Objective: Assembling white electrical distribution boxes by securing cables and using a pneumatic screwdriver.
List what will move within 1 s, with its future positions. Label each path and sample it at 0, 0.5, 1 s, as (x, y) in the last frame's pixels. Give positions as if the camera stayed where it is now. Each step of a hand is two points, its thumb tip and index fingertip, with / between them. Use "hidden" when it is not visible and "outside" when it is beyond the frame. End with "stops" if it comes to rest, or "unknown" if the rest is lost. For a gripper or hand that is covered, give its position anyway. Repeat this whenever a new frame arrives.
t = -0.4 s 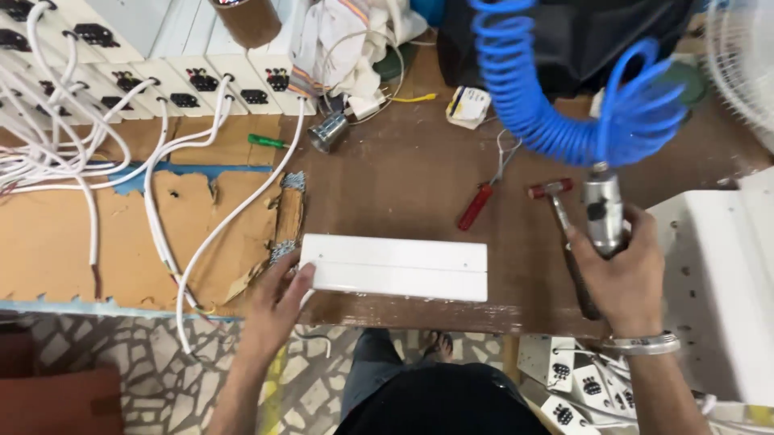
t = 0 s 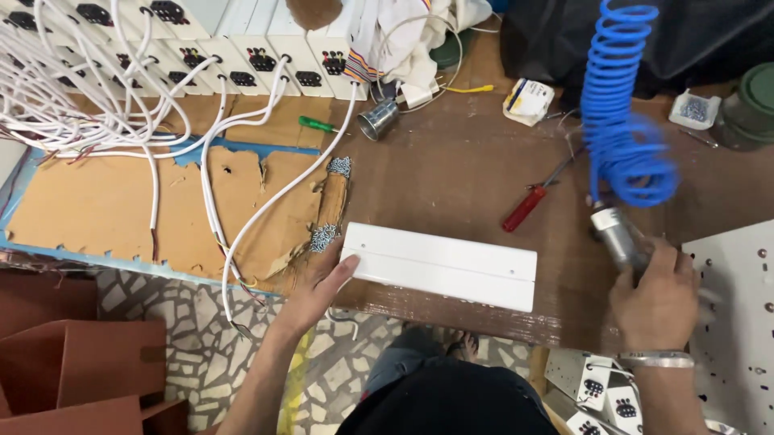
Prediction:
white metal distribution box: (439, 267) (441, 307) (444, 330)
silver pneumatic screwdriver with blue coiled hose: (623, 245) (577, 284) (577, 284)
left hand: (347, 259)/(341, 235) (355, 326)/(362, 276) (362, 299)/(371, 276)
right hand: (618, 269)/(651, 236) (542, 293)/(517, 289) (525, 312)/(521, 301)

